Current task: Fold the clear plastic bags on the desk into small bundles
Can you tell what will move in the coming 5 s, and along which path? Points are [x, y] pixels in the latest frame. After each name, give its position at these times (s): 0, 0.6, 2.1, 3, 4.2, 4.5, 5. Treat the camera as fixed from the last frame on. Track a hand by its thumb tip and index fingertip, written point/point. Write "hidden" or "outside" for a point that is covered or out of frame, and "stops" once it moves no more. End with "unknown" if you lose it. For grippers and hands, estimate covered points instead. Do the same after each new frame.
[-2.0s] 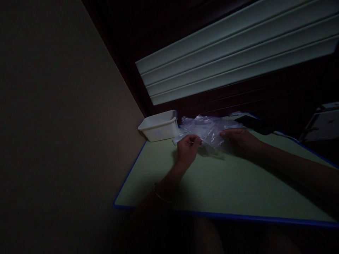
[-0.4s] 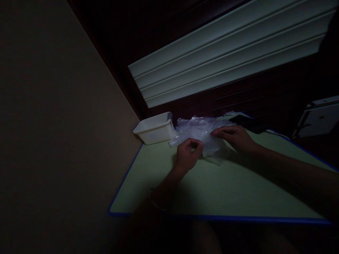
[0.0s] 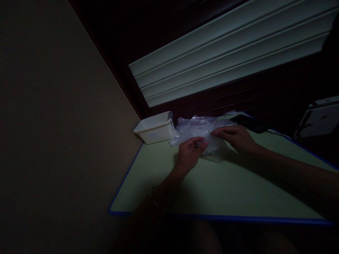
clear plastic bag: [212, 146] [217, 151] [204, 144] [212, 162] [195, 143] [198, 144] [199, 141]
left hand: [206, 143]/[204, 139] [204, 141]/[203, 141] [194, 137]/[193, 138] [205, 142]/[202, 151] [180, 132]/[182, 143] [183, 133]/[186, 143] [185, 133]/[188, 144]
right hand: [212, 133]/[212, 134] [212, 132]/[210, 135] [210, 144]/[213, 148] [208, 155]/[214, 161] [205, 151]/[204, 152] [202, 157]/[202, 157] [206, 148]/[209, 147]

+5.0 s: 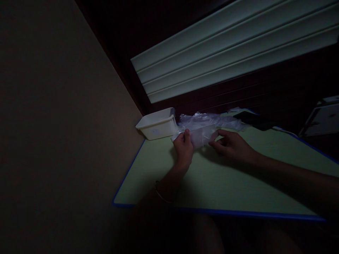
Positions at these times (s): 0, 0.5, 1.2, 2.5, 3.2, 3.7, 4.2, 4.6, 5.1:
right hand: [209, 144]/[212, 144] [213, 140]/[213, 139] [220, 133]/[218, 130] [214, 132]/[210, 134] [211, 134]/[213, 127] [214, 131]/[212, 127] [211, 135]/[210, 132] [212, 133]/[211, 133] [213, 131]/[216, 137]

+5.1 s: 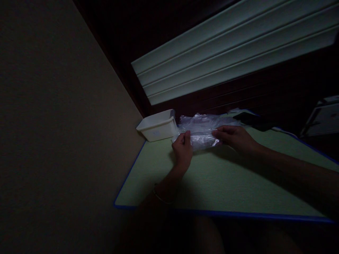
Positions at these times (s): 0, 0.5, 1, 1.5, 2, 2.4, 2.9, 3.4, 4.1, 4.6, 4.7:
clear plastic bag: [204, 141] [206, 142] [210, 145] [211, 152] [215, 154] [218, 154] [219, 157] [220, 154] [213, 151] [214, 155] [215, 156]
left hand: [188, 131]/[191, 140] [189, 131]/[191, 141] [194, 132]/[195, 142] [200, 138]/[200, 148] [199, 136]/[201, 148] [198, 136]/[201, 146] [213, 154]/[209, 145] [215, 161]/[217, 151] [202, 150]/[206, 150] [201, 145]/[202, 143] [201, 144]/[201, 140]
right hand: [212, 132]/[215, 138] [209, 141]/[210, 139] [213, 131]/[209, 133] [213, 162]/[202, 148] [210, 146]/[209, 148] [213, 136]/[218, 142] [214, 139]/[223, 145] [216, 137]/[222, 142] [221, 147]/[213, 133] [214, 145]/[210, 144] [214, 143]/[210, 143]

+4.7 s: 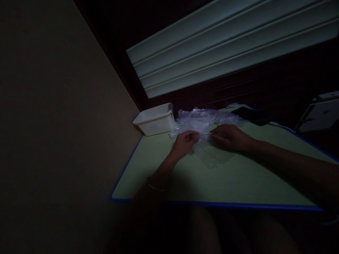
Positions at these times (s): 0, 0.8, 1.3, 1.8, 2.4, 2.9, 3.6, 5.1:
clear plastic bag: [212, 150] [214, 152] [214, 153] [214, 152] [213, 155] [214, 157] [215, 160] [214, 157]
left hand: [199, 138]/[199, 134] [203, 142]/[201, 131] [202, 142]/[199, 144] [200, 142]/[198, 140] [199, 150]/[196, 145] [203, 153]/[202, 147] [208, 155]/[213, 150] [206, 144]/[205, 142]
right hand: [212, 137]/[208, 137] [212, 137]/[208, 138] [212, 137]/[209, 138] [212, 137]/[208, 136] [215, 149]/[211, 144] [217, 159]/[210, 147] [215, 144]/[210, 143] [214, 140]/[214, 140]

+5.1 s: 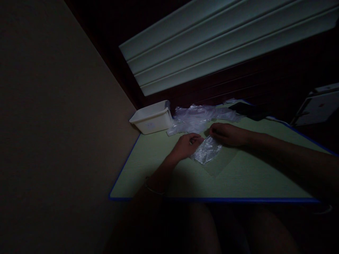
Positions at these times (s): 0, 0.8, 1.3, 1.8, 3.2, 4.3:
clear plastic bag: [211, 153] [204, 136] [206, 138] [208, 142] [206, 136] [208, 140]
left hand: [204, 140]/[202, 138] [198, 131]/[194, 133] [201, 134]/[200, 136] [200, 134]/[198, 134] [205, 139]/[204, 142] [203, 135]/[203, 140]
right hand: [211, 136]/[211, 137] [209, 125]/[207, 128] [206, 133]/[209, 134] [207, 132]/[207, 132] [213, 126]/[210, 125] [205, 127]/[207, 132]

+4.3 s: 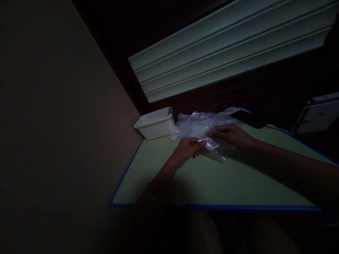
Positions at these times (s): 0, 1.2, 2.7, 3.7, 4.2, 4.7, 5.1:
clear plastic bag: [211, 146] [209, 146] [201, 141] [205, 141] [207, 146] [207, 145] [207, 143]
left hand: [206, 142]/[205, 146] [200, 136]/[200, 137] [193, 132]/[194, 134] [202, 139]/[201, 142] [203, 140]/[202, 143] [205, 142]/[204, 145] [199, 138]/[199, 139]

